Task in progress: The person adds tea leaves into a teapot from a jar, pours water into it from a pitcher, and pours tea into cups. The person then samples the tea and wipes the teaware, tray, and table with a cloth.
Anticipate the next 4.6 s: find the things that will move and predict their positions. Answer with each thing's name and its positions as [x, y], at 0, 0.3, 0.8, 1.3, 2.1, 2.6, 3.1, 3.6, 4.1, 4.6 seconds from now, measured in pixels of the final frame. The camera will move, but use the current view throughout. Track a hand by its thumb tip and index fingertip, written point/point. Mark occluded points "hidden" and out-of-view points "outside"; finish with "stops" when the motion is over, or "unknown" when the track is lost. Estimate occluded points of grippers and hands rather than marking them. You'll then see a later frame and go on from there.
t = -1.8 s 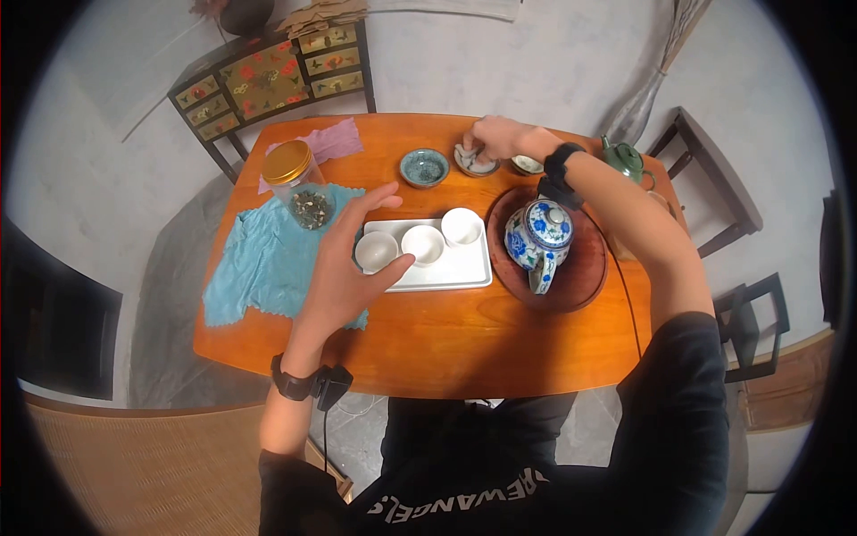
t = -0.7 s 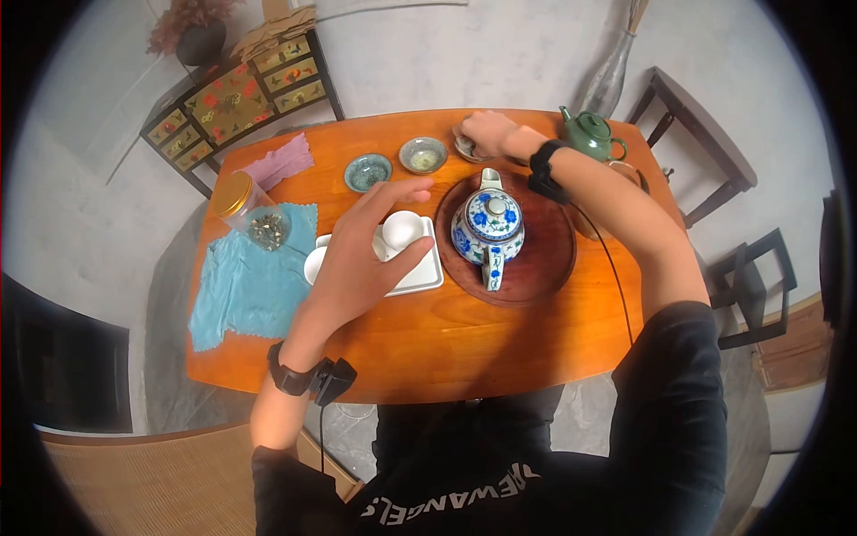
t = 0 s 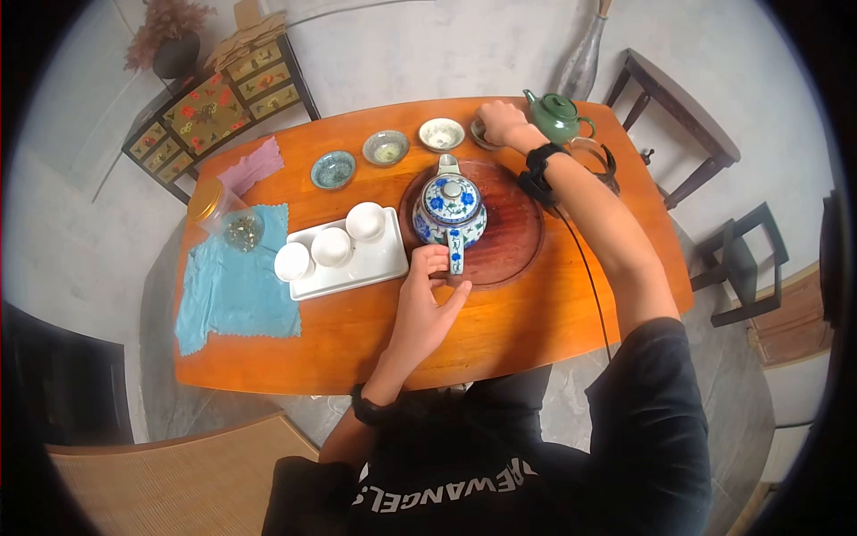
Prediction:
gray wiping cloth: [481, 131] [451, 159] [460, 171] [521, 260] [524, 247] [526, 236] [518, 238] [509, 241] [545, 266] [528, 231]
blue and white floral teapot: [450, 212] [450, 214] [455, 226] [479, 295] [474, 259] [475, 269] [449, 235] [439, 248] [454, 226] [454, 207]
left hand: [463, 281]/[447, 252] [466, 263]/[465, 248] [457, 271]/[466, 274] [454, 359]/[465, 353] [468, 335]/[472, 315] [468, 328]/[476, 321] [443, 308]/[463, 293] [456, 322]/[455, 306] [448, 270]/[461, 271] [441, 238]/[456, 245]
right hand: [491, 128]/[487, 122] [457, 167]/[458, 148] [453, 179]/[446, 164] [529, 245]/[525, 220] [507, 313]/[507, 283] [536, 226]/[526, 196] [406, 263]/[355, 245] [525, 226]/[502, 192] [540, 261]/[545, 233] [526, 248]/[534, 211]

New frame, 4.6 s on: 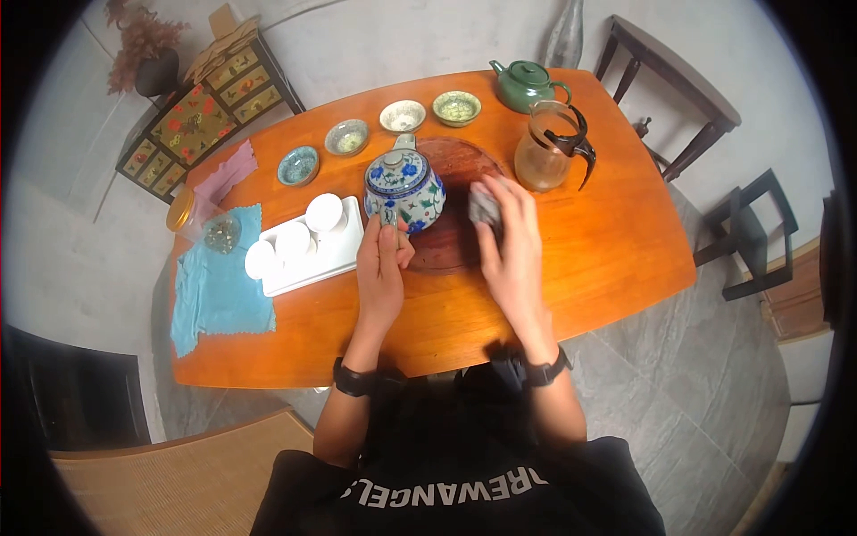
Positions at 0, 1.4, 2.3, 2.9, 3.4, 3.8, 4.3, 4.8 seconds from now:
gray wiping cloth: [483, 208] [518, 201] [502, 155] [466, 291] [329, 317] [515, 319] [327, 334] [391, 334]
left hand: [386, 223]/[407, 230] [327, 332]/[328, 326] [332, 344]/[334, 341] [332, 337]/[335, 335] [281, 354]/[274, 345] [283, 351]/[285, 347] [269, 358]/[271, 357] [299, 355]/[299, 355]
right hand: [484, 227]/[487, 185] [521, 212]/[519, 188] [517, 163]/[503, 140] [459, 321]/[463, 278] [321, 359]/[303, 338] [482, 344]/[479, 314] [326, 379]/[307, 362] [394, 348]/[387, 311]

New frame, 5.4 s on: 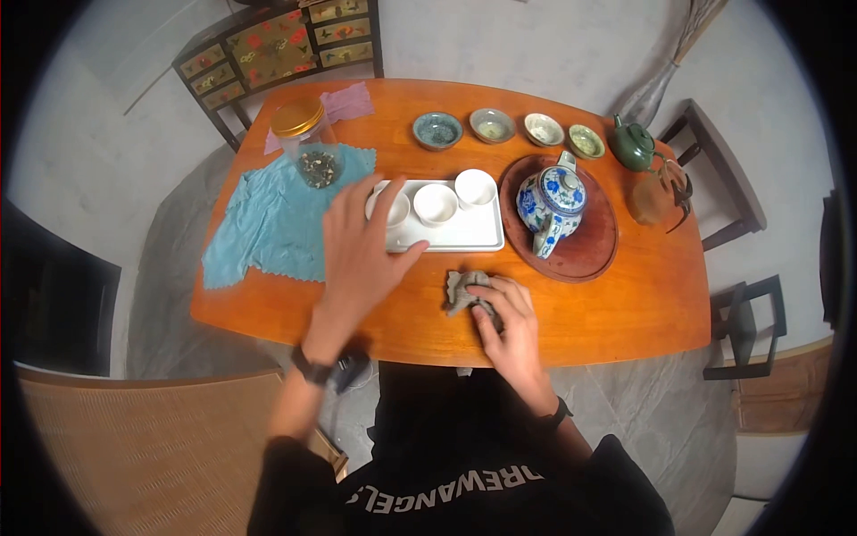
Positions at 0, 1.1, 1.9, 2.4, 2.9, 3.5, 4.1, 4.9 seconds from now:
gray wiping cloth: [470, 295] [407, 205] [398, 234] [396, 232] [395, 227] [445, 257] [576, 316] [685, 156]
small white teacup: [435, 205] [373, 176] [363, 167] [354, 155] [387, 165] [401, 159] [432, 205] [440, 204]
left hand: [413, 237]/[392, 181] [390, 198]/[365, 158] [386, 185]/[358, 158] [378, 173]/[350, 144] [409, 180]/[387, 152] [424, 181]/[400, 146] [441, 222]/[431, 188] [443, 223]/[439, 188]
right hand: [480, 312]/[475, 291] [418, 225]/[412, 196] [403, 253]/[385, 233] [408, 215]/[406, 195] [387, 219]/[385, 214] [469, 234]/[441, 209] [604, 291]/[585, 286] [690, 126]/[686, 133]

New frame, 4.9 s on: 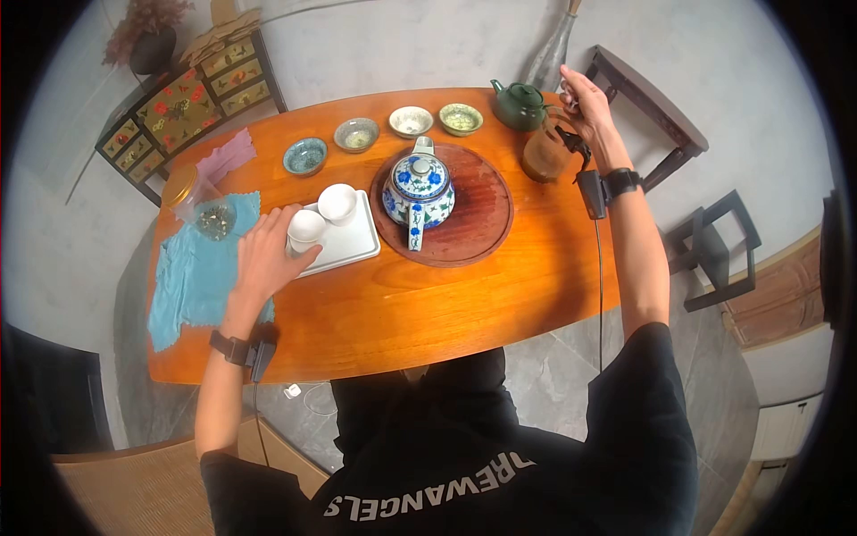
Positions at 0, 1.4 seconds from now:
left hand: [315, 244]/[301, 213] [319, 253]/[292, 198]

